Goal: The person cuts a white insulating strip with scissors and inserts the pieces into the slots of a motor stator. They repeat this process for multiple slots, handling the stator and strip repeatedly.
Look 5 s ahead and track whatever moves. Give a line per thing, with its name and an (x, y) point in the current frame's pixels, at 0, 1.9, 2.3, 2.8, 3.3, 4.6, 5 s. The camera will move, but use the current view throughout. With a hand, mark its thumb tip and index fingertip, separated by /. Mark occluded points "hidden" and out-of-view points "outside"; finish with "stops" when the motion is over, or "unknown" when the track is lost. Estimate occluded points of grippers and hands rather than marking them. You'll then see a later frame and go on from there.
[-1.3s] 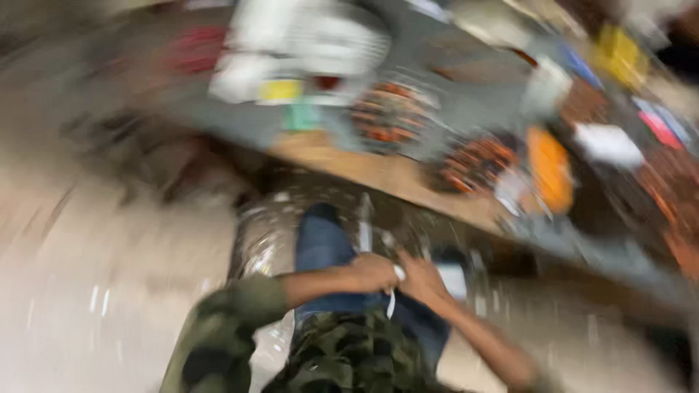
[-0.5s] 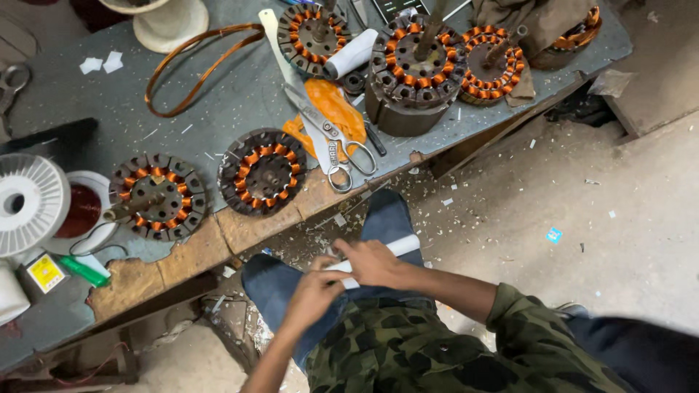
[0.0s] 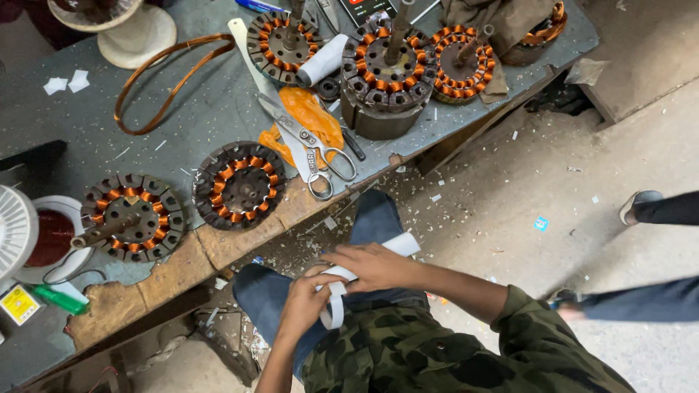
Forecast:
rolled white insulating sheet: (371, 260) (370, 270) (431, 230) (441, 9) (405, 35) stops
long white insulating strip: (335, 306) (328, 314) (383, 302) (341, 284) (324, 303) (377, 245) (401, 127)
small densely wound orange stator: (460, 62) (460, 62) (460, 62) (460, 62) (460, 62) (460, 62) (517, 75)
left hand: (329, 288)/(344, 280) (337, 301)/(343, 295) (390, 281)/(395, 271) (346, 290)/(345, 279) (323, 302)/(323, 294) (383, 251)/(388, 243) (411, 137)/(420, 132)
right hand: (347, 296)/(322, 252) outside (403, 240)/(405, 215) (400, 27)/(401, 26) (379, 82)/(405, 11) (474, 37)/outside (564, 43)/(558, 35)

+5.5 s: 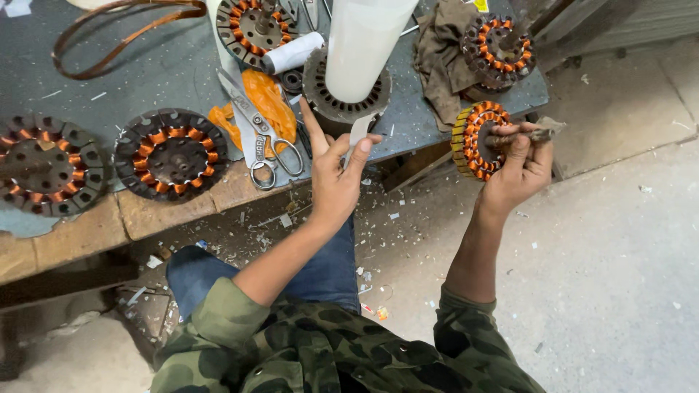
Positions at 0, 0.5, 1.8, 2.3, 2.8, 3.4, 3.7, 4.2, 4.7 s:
rolled white insulating sheet: (363, 44) (363, 44) (363, 44) (353, 29) (449, 47) (468, 55) stops
long white insulating strip: (358, 133) (349, 161) (341, 139) (326, 151) (369, 174) (409, 138) (370, 187) (312, 164) (315, 138)
small densely wound orange stator: (482, 140) (550, 123) (539, 72) stops
tall cylindrical stator core: (345, 92) (345, 92) (345, 92) (343, 102) (406, 108) stops
left hand: (367, 139)/(375, 133) (360, 152)/(368, 150) (346, 145)/(357, 143) (333, 122)/(344, 125) (390, 141)/(400, 139) (403, 163)/(410, 159) (325, 230)/(335, 223) (227, 248)/(227, 231) (233, 239)/(231, 222)
right hand: (525, 136)/(522, 127) (591, 109)/(592, 100) (572, 72)/(619, 61) (331, 145)/(401, 81) (383, 138)/(451, 99) (420, 161)/(458, 126) (404, 149)/(408, 148) (348, 103)/(349, 98) (354, 85)/(356, 70)

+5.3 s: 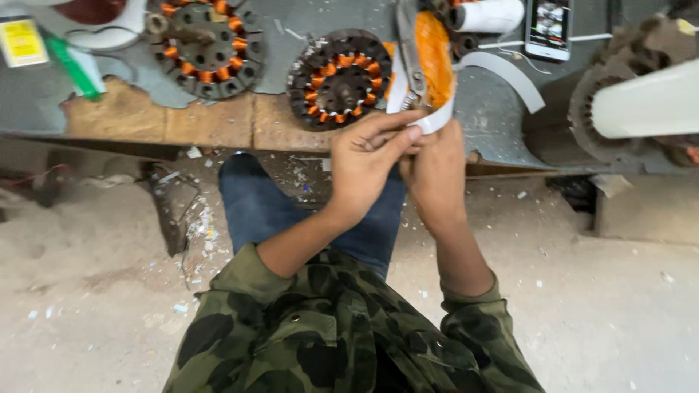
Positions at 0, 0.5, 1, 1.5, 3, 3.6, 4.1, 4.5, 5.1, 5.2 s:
long white insulating strip: (464, 63) (455, 83) (443, 92) (447, 88) (455, 71) stops
large steel scissors: (415, 79) (437, 180) (386, 214) (385, 203) (412, 76) stops
black wound stator with white lettering: (340, 80) (340, 80) (340, 80) (340, 80) (344, 80) (347, 129) (351, 131) stops
small white insulation piece: hidden hidden hidden hidden (417, 132) (365, 147) (367, 148) (373, 150) hidden hidden
left hand: (412, 132)/(416, 112) (374, 150)/(374, 130) (356, 158)/(345, 135) (356, 154)/(347, 130) (355, 85)/(348, 49) (353, 158)/(350, 113) (359, 159)/(360, 118) (360, 159)/(364, 120) (357, 167)/(361, 125) (354, 165)/(358, 122)
right hand: (406, 145)/(412, 116) (441, 227)/(453, 182) (379, 265)/(380, 205) (367, 247)/(379, 197) (417, 134)/(432, 126) (368, 156)/(366, 154) (368, 155)/(366, 151) (370, 158)/(367, 148) (381, 165)/(367, 144) (379, 163)/(368, 144)

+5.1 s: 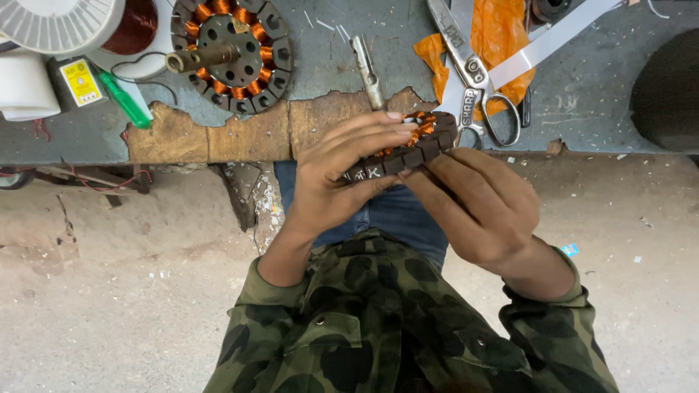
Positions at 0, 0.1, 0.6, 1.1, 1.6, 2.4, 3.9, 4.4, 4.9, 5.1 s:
long white insulating strip: (530, 57) (530, 57) (530, 57) (530, 57) (530, 57) (530, 57) (498, 80) (489, 77) stops
large steel scissors: (474, 72) (474, 72) (474, 72) (474, 72) (474, 72) (474, 72) (436, 187) (440, 184) (429, 187) (458, 174)
black wound stator with white lettering: (400, 150) (397, 148) (399, 169) (397, 167) (377, 114) (371, 80) stops
small white insulation piece: hidden hidden hidden (414, 176) (407, 136) hidden hidden hidden hidden hidden
left hand: (403, 182)/(406, 138) (400, 180)/(401, 134) (402, 189)/(408, 168) (403, 184)/(392, 155) (384, 147)/(370, 90) (377, 134)/(372, 101) (403, 147)/(396, 117) (393, 152)/(387, 116) (395, 152)/(384, 117) (398, 153)/(391, 118)
right hand: (430, 184)/(412, 166) (428, 181)/(413, 165) (407, 196)/(433, 159) (425, 170)/(435, 154) (408, 110)/(414, 113) (499, 135)/(503, 113) (423, 228)/(428, 163) (439, 227)/(435, 160) (416, 222)/(425, 160) (443, 211)/(450, 156)

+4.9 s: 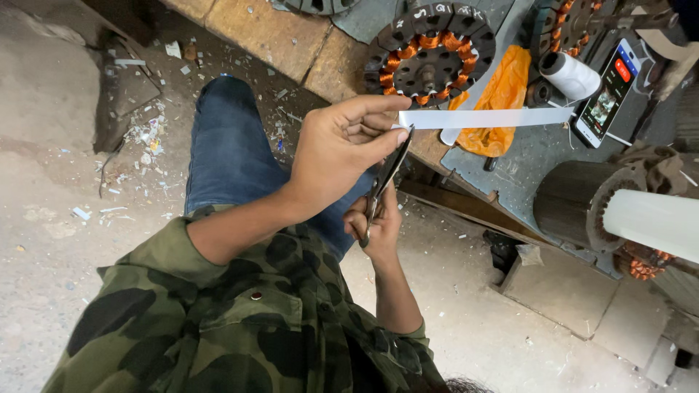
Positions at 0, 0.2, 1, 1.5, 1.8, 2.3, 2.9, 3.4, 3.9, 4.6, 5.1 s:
long white insulating strip: (486, 118) (487, 118) (520, 114) stops
large steel scissors: (382, 186) (416, 184) (500, 119) stops
black wound stator with white lettering: (429, 57) (429, 57) (429, 57) (413, 92) (399, 107) (405, 115) (408, 119) (420, 123) (417, 123) (401, 151) (400, 141)
small white insulation piece: hidden hidden (436, 168) (449, 142) (416, 130) (425, 135) (426, 138) (430, 140) hidden hidden hidden
left hand: (400, 134)/(406, 99) (400, 136)/(408, 103) (426, 167)/(435, 125) (412, 117)/(438, 70) (388, 134)/(415, 89) (395, 137)/(421, 100) (399, 138)/(427, 105) (400, 146)/(430, 108) (398, 147)/(426, 106) (391, 173)/(412, 156) (386, 175)/(399, 109)
right hand: (349, 214)/(382, 163) (381, 213)/(407, 169) (436, 169)/(445, 163) (445, 149)/(461, 151) (408, 139)/(421, 138) (423, 139)/(431, 140) (415, 143)/(428, 142) (425, 158)/(435, 137) (425, 154)/(441, 138) (405, 161)/(420, 159) (422, 153)/(435, 136)

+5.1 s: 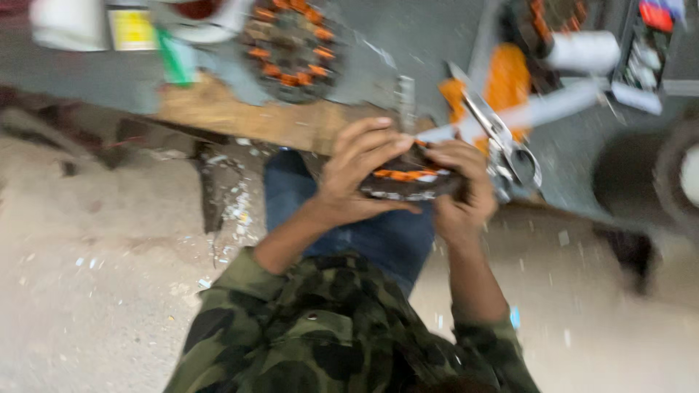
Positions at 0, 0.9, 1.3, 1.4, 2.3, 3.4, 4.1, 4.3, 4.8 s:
long white insulating strip: (524, 115) (524, 115) (524, 115) (524, 115) (497, 121) (499, 131) stops
large steel scissors: (497, 133) (497, 133) (497, 133) (497, 133) (526, 139) (433, 205) (441, 200) (435, 207) (433, 206)
black wound stator with white lettering: (410, 175) (415, 126) (406, 122) (413, 113) (404, 99) stops
left hand: (409, 207)/(397, 150) (413, 150)/(420, 107) (409, 140)/(413, 105) (410, 117)/(411, 84) (396, 172)/(411, 159) (418, 160)/(414, 135) (419, 157)/(417, 126) (419, 157)/(417, 129) (420, 161)/(419, 133)
right hand: (443, 176)/(446, 158) (439, 140)/(443, 142) (431, 133)/(431, 130) (427, 119)/(433, 107) (533, 186)/(551, 139) (410, 243)/(427, 186) (421, 235)/(436, 181) (416, 242)/(427, 185) (415, 236)/(429, 184)

